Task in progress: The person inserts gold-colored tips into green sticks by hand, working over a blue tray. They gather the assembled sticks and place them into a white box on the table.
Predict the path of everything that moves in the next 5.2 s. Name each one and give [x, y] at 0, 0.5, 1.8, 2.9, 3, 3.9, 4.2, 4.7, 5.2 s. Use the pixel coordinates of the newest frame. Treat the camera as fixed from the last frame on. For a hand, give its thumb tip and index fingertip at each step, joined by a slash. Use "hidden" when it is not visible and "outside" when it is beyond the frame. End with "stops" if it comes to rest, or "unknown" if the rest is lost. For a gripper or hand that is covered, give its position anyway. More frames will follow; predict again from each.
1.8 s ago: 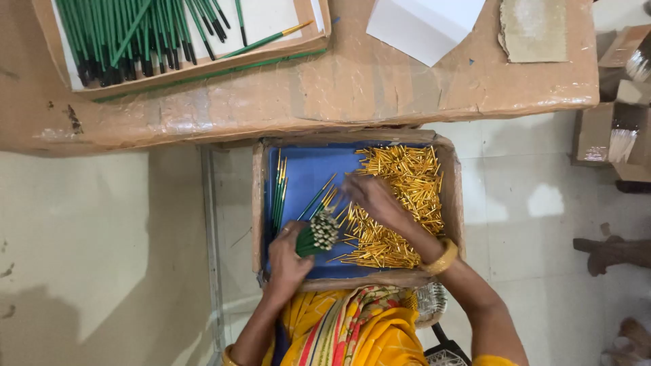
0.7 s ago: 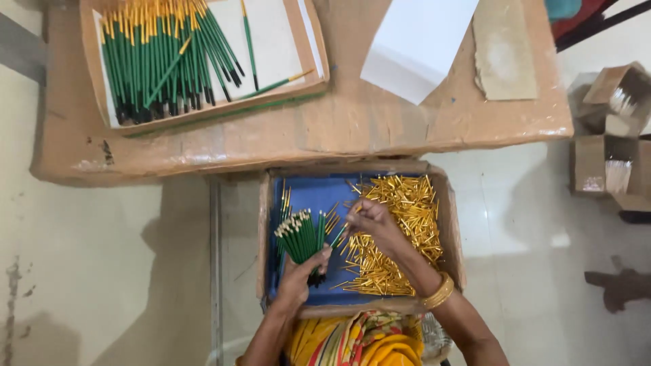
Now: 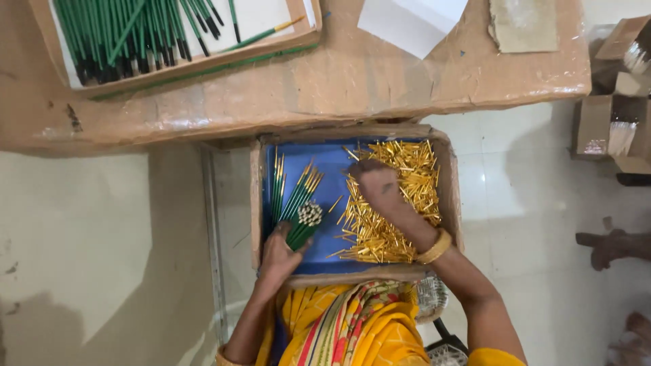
bundle of green sticks: [303, 225] [298, 223] [289, 222] [287, 227] [291, 224] [302, 233] [285, 226] [295, 214] [290, 231]
left hand: [309, 240]/[296, 228] [320, 236]/[316, 220] [311, 230]/[310, 220] [308, 237]/[305, 228] [315, 234]/[313, 227] [310, 239]/[301, 228] [307, 238]/[306, 237] [318, 224]/[321, 220] [307, 240]/[302, 238]
right hand: [361, 179]/[353, 171] [353, 178]/[350, 171] [343, 175]/[344, 171] [348, 167]/[343, 153] [341, 164]/[346, 162] [361, 166]/[359, 160] [353, 165]/[348, 156] [352, 179]/[352, 182] [345, 167]/[349, 157]

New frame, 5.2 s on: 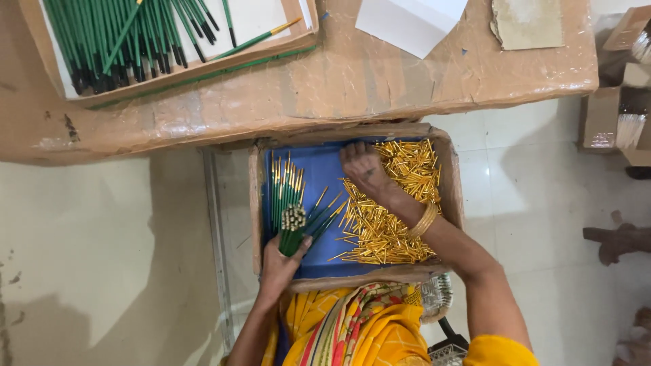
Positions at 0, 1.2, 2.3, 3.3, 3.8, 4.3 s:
left hand: [309, 240]/[304, 238] [311, 241]/[307, 239] [309, 228]/[309, 220] unknown
right hand: [348, 164]/[353, 154] [360, 169]/[352, 157] [345, 172]/[345, 168] [362, 190]/[368, 183] [373, 171]/[379, 173] [378, 184]/[377, 180]

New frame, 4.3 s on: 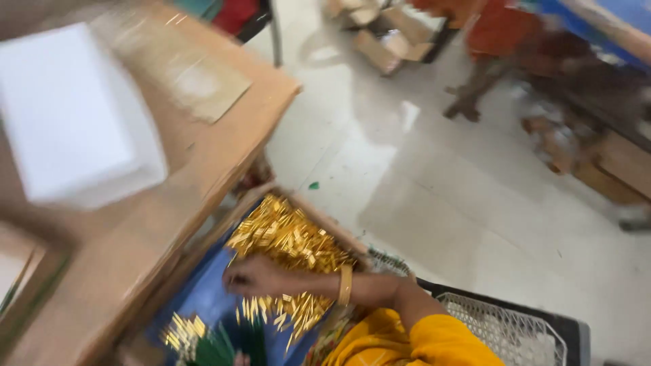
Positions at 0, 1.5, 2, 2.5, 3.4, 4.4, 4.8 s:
right hand: [229, 291]/[226, 287] [212, 311]/[205, 307] [185, 317]/[184, 308] [186, 328]/[192, 329] [182, 329]/[180, 325] [195, 308]/[193, 300] [205, 318]/[193, 307]

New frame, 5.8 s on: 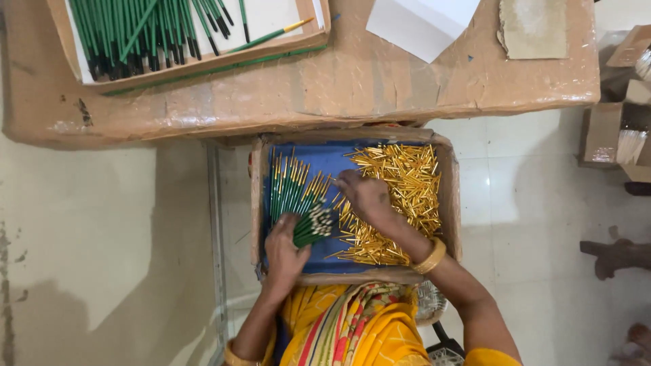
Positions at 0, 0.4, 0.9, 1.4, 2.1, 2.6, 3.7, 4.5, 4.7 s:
bundle of green sticks: [311, 228] [285, 222] [295, 214] [316, 225] [295, 214] [291, 213] [289, 222] [301, 227] [300, 230]
left hand: [310, 236]/[304, 219] [310, 229]/[309, 222] [318, 221]/[320, 216] [316, 236]/[314, 220] [313, 225]/[309, 216] [313, 221]/[313, 213] [311, 230]/[312, 222] [314, 230]/[312, 223] [306, 239]/[299, 226]
right hand: [337, 187]/[340, 190] [346, 173]/[343, 167] [352, 179]/[349, 182] [338, 188]/[339, 189] [344, 175]/[342, 168] [346, 175]/[348, 171] [335, 172]/[344, 170] [338, 189]/[338, 194] [330, 178]/[334, 163]

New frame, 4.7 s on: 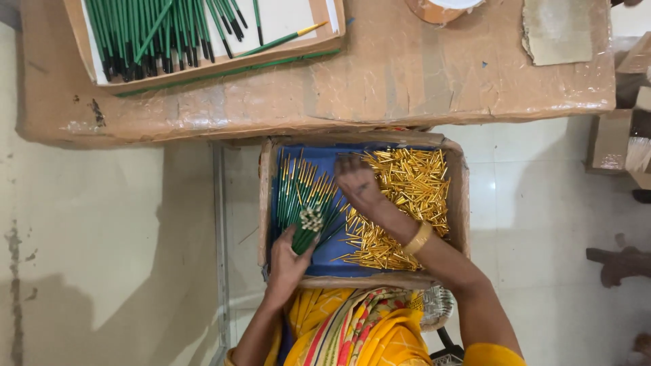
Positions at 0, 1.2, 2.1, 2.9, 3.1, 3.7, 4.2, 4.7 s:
left hand: [313, 239]/[305, 226] [313, 241]/[304, 231] [318, 229]/[316, 220] [312, 248]/[305, 228] [317, 230]/[306, 217] [328, 231]/[328, 224] [315, 231]/[316, 224] [324, 223]/[327, 215]
right hand: [337, 177]/[340, 162] [332, 171]/[341, 159] [340, 188]/[340, 195] [353, 164]/[351, 154] [349, 160]/[352, 158] [348, 195]/[348, 198] [349, 174]/[350, 168] [355, 179]/[354, 178]

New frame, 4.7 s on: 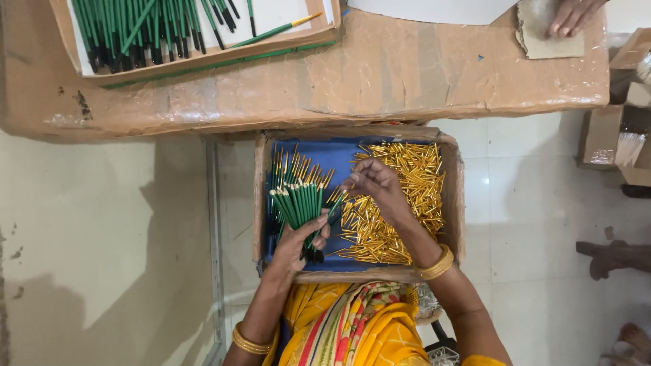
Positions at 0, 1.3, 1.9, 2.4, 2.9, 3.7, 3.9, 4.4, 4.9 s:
bundle of green sticks: [301, 212] [304, 211] [310, 228] [292, 216] [307, 224] [297, 212] [299, 211] [301, 224] [296, 209]
left hand: [322, 219]/[326, 211] [328, 222]/[330, 216] [305, 240]/[296, 217] [316, 223]/[317, 211] [320, 228]/[320, 222] [319, 218]/[321, 210] [321, 218]/[325, 211] [311, 231]/[305, 221] [321, 216]/[321, 207]
right hand: [355, 174]/[354, 173] [353, 192]/[352, 192] [349, 178]/[352, 172] [355, 171]/[353, 171] [344, 196]/[343, 198] [356, 174]/[354, 175] [358, 177]/[355, 179] [349, 171]/[350, 160] [357, 171]/[353, 174]

